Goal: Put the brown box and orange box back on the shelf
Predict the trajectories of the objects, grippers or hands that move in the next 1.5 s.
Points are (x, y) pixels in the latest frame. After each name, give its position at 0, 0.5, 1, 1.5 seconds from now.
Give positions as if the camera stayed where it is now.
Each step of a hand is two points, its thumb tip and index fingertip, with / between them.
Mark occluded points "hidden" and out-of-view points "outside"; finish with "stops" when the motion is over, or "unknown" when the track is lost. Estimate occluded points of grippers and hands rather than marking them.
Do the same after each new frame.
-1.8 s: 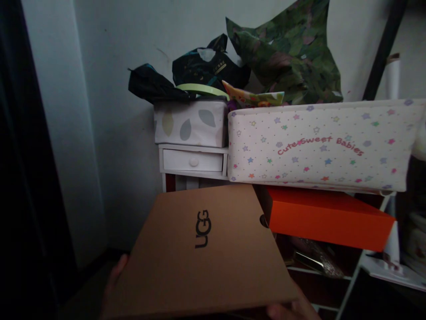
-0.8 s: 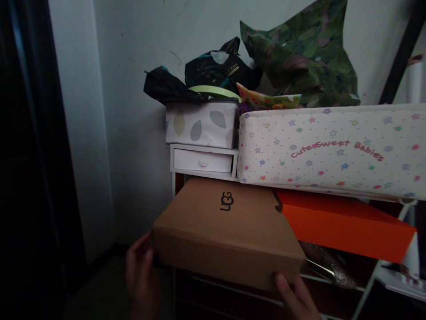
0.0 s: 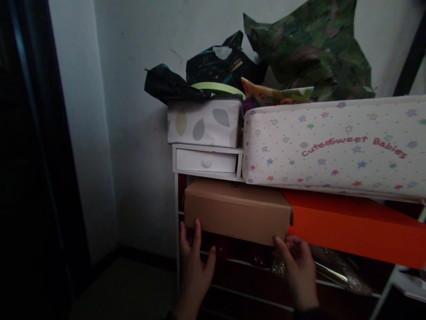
left hand: (210, 244)/(198, 222) (214, 243)/(199, 222) (266, 284)/(276, 260) (288, 293)/(294, 266)
right hand: (278, 237)/(285, 239) (301, 246)/(302, 242) (383, 259)/(358, 252) outside/(392, 270)

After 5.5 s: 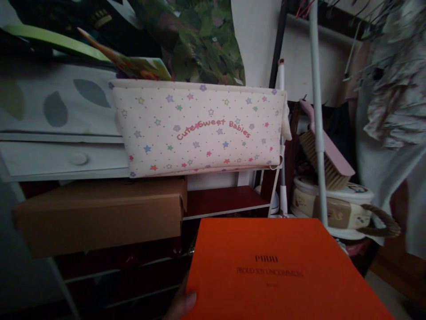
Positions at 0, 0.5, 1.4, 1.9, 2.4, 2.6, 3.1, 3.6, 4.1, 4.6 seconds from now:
orange shoe box: hidden hidden (241, 217) (237, 203) (237, 201) (236, 200) (234, 197) stops

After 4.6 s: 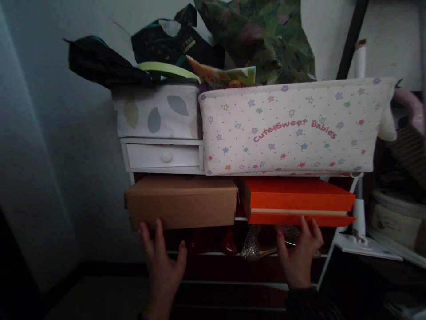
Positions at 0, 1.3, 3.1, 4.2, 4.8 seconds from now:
glittery high-heeled shoe: (252, 245) (252, 245) (252, 245) (248, 241) (258, 238)
red high-heeled shoe: (229, 242) (225, 234) (233, 234) stops
red high-heeled shoe: (196, 242) (196, 242) (197, 237) hidden (217, 234)
left hand: (182, 239)/(161, 220) (230, 233)/(222, 221) (202, 237)/(194, 227) (219, 238)/(220, 232) (252, 260)/(251, 254)
right hand: (279, 230)/(301, 215) (237, 238)/(232, 226) (207, 260)/(207, 230) (249, 246)/(246, 234) (261, 250)/(261, 239)

